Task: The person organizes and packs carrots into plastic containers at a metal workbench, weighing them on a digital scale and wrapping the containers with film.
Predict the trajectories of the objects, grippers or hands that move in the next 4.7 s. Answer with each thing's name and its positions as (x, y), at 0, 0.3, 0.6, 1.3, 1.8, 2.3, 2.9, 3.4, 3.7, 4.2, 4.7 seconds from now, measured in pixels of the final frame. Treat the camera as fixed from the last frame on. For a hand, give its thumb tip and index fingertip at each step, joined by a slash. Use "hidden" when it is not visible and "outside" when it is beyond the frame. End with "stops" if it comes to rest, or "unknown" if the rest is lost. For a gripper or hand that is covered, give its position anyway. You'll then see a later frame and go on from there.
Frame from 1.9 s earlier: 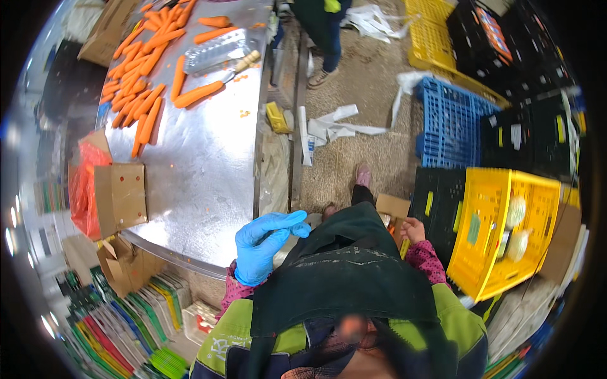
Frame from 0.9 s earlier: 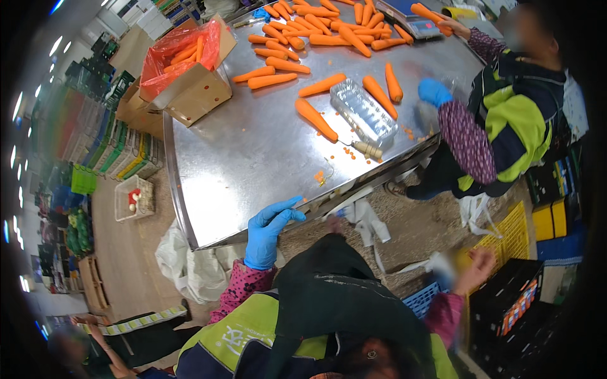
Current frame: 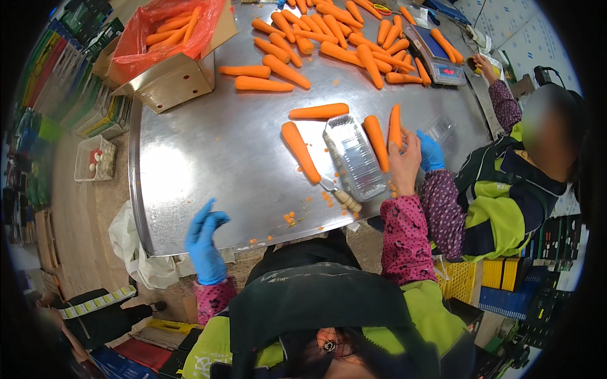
medium orange carrot: (319, 112) (319, 112) (319, 112) (319, 112) (309, 110) (277, 162) (271, 173) (227, 196) (216, 201) (263, 184) (265, 189)
straight orange carrot: (377, 142) (377, 142) (372, 143) (313, 150) (251, 182) (266, 172) (256, 183) (216, 208) (208, 215) (255, 194) (254, 197)
smooth orange carrot: (263, 84) (263, 84) (263, 84) (263, 84) (263, 84) (263, 84) (260, 128) hidden hidden hidden hidden
stack of clear plastic trays: (354, 157) (354, 157) (354, 157) (354, 157) (354, 157) (354, 157) (354, 157) (351, 158) (346, 147) (375, 112) (375, 112)
left hand: (211, 217)/(210, 202) (315, 202)/(314, 186) (232, 166)/(213, 152) (299, 168)/(303, 129) (267, 187)/(263, 177) (278, 176)/(271, 153) (257, 177)/(263, 165) (193, 216)/(212, 178) (183, 228)/(198, 180) (228, 204)/(248, 166) (230, 205)/(253, 170)
right hand: (394, 143)/(401, 129) (383, 138)/(392, 124) (368, 149)/(378, 139) (319, 161)/(313, 142) (321, 114)/(316, 104) (273, 105)/(270, 91) (291, 144)/(284, 146) (354, 165)/(361, 137) (349, 173)/(359, 145) (436, 205)/(378, 166) (398, 191)/(395, 192)

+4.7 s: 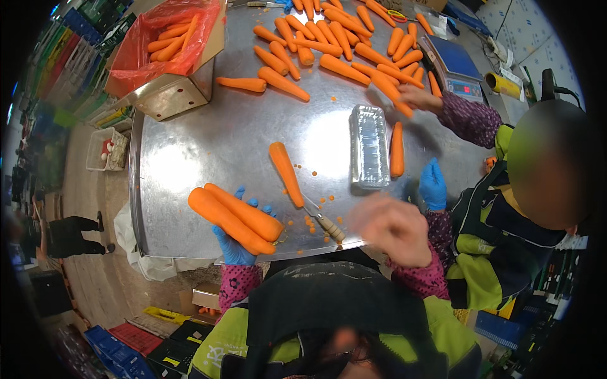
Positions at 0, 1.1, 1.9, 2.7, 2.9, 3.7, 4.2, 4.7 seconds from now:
medium orange carrot: (246, 212) (263, 208) (341, 204) (396, 194) (410, 187) hidden hidden hidden
straight orange carrot: (230, 222) (261, 210) (350, 207) (417, 190) (423, 182) (415, 171) (410, 178) hidden
smooth orange carrot: hidden hidden (340, 192) (417, 187) (423, 179) (407, 159) (408, 174) (405, 167)
clear plastic tray: hidden (400, 160) (409, 179) (409, 179) (409, 179) (404, 174) hidden hidden
left hand: (210, 226)/(238, 190) (224, 215)/(257, 186) (323, 190)/(336, 188) (387, 183)/(387, 183) (410, 174)/(404, 175) (386, 199)/(391, 177) (381, 210)/(386, 185) (355, 230)/(359, 220)
right hand: (362, 242)/(361, 241) (392, 195)/(398, 195) (338, 220)/(353, 191) (412, 191)/(414, 185) (413, 188)/(420, 182) (395, 180)/(397, 168) (393, 188)/(397, 176) (357, 147)/(356, 148)

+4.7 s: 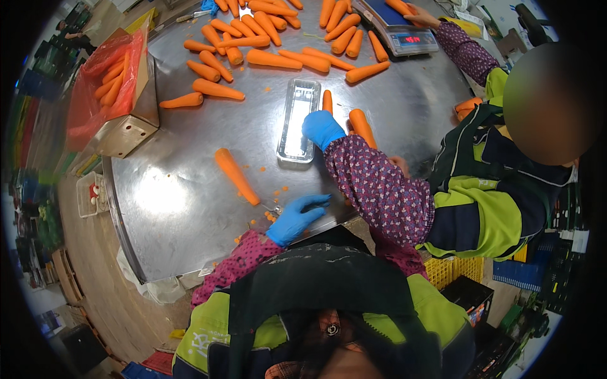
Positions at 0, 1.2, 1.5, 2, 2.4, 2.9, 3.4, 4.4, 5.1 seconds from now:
thick tapered carrot: (236, 176) (245, 173) (222, 158) (246, 172) (250, 172) (238, 177) (198, 198) stops
pointed orange carrot: (327, 106) (327, 106) (327, 106) (315, 130) (263, 156) (243, 163) (211, 192) (205, 197) (207, 196)
smooth orange carrot: (362, 130) (424, 122) stops
stack of clear plastic trays: (299, 121) (299, 121) (299, 121) (299, 121) (299, 121) (299, 121) (294, 115) (287, 114) (287, 114)
left hand: (321, 211)/(325, 199) (240, 172)/(247, 157) (227, 170)/(218, 156) (234, 163)/(262, 153) (240, 157)/(267, 145) (232, 165)/(249, 151) (210, 195)/(201, 189) (219, 204)/(193, 195) (222, 203)/(195, 195)
right hand: (312, 126)/(312, 128) (347, 100)/(344, 97) (329, 146)/(339, 131) (341, 148)/(319, 143) (302, 163)/(276, 173) (270, 173)/(258, 169) (304, 160)/(296, 150) (290, 166)/(288, 163) (299, 142)/(302, 141)

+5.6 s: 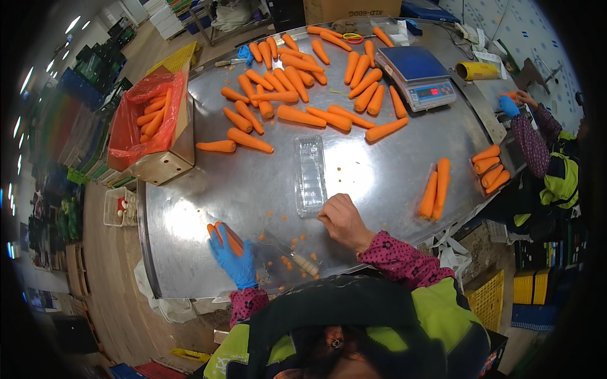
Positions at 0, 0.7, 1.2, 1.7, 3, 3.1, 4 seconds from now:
thick tapered carrot: (215, 236) (213, 254) stops
straight orange carrot: (429, 195) (429, 195) (429, 195) (429, 195) (458, 173) stops
smooth orange carrot: (442, 186) (442, 186) (442, 186) (442, 186) (466, 162) stops
clear plastic tray: (434, 192) (434, 192) (434, 192) (434, 192) (462, 168) stops
clear plastic tray: hidden (262, 193) (246, 199) stops
clear plastic tray: hidden (284, 203) (383, 182) (400, 198) stops
left hand: (250, 241)/(223, 226) (267, 228)/(264, 205) (215, 226)/(193, 218) (173, 247)/(149, 238) (273, 240)/(259, 218) (271, 241)/(258, 219) (297, 262)/(282, 246)
right hand: (324, 216)/(326, 216) (314, 243)/(318, 240) (370, 221)/(375, 223) (374, 227)/(379, 224) (445, 195)/(456, 179) (432, 206)/(444, 191) (375, 233)/(372, 213)

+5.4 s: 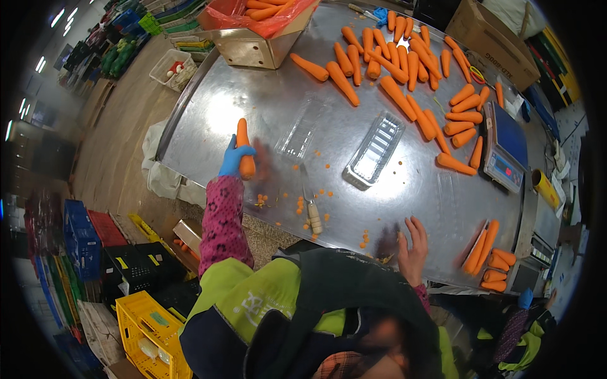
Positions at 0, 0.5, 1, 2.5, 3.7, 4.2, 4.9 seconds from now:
thick tapered carrot: (245, 150) (363, 178) (383, 204) (445, 202) (463, 219) (469, 229) (477, 245)
pointed orange carrot: hidden (378, 171) (395, 199) (454, 200) (477, 222) (481, 233) (481, 233)
slender orange carrot: (464, 137) (464, 137) (464, 137) (464, 137) (464, 137) (464, 137) (465, 195)
left hand: (252, 150)/(244, 136) (357, 182)/(380, 153) (375, 206)/(388, 172) (147, 291)/(145, 291) (356, 219)/(361, 206) (346, 235)/(356, 216) (353, 234)/(368, 218)
right hand: (404, 235)/(409, 221) (382, 219)/(394, 183) (426, 236)/(413, 230) (439, 205)/(444, 183) (459, 232)/(469, 220) (452, 133)/(467, 134) (471, 214)/(472, 202)

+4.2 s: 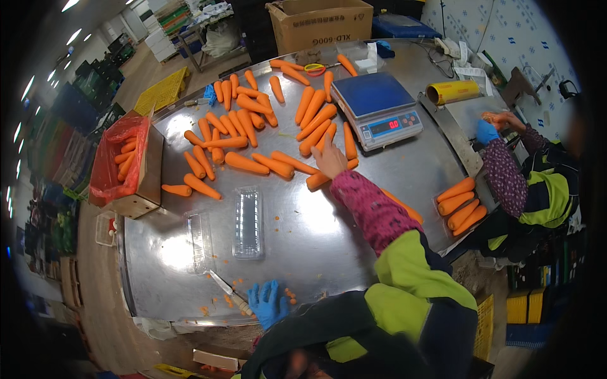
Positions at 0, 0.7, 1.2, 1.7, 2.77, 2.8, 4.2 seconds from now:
thick tapered carrot: (390, 213) (404, 223) (394, 215) (380, 212) (387, 216) (392, 217) (428, 221)
slender orange carrot: (326, 137) (349, 199) (440, 200) (381, 198) (402, 210) (403, 210) (431, 213)
clear plastic tray: (366, 200) (366, 200) (377, 212) (369, 215) (385, 221) (389, 220) (429, 219)
left hand: (282, 299)/(274, 283) (283, 296)/(281, 279) (389, 239)/(405, 218) (386, 247)/(398, 227) (357, 254)/(364, 234) (355, 255)/(362, 234) (200, 257)/(188, 242)
right hand: (312, 151)/(330, 135) (371, 206)/(367, 193) (452, 181)/(448, 171) (371, 198)/(371, 180) (388, 226)/(392, 197) (392, 226)/(396, 197) (289, 270)/(282, 248)

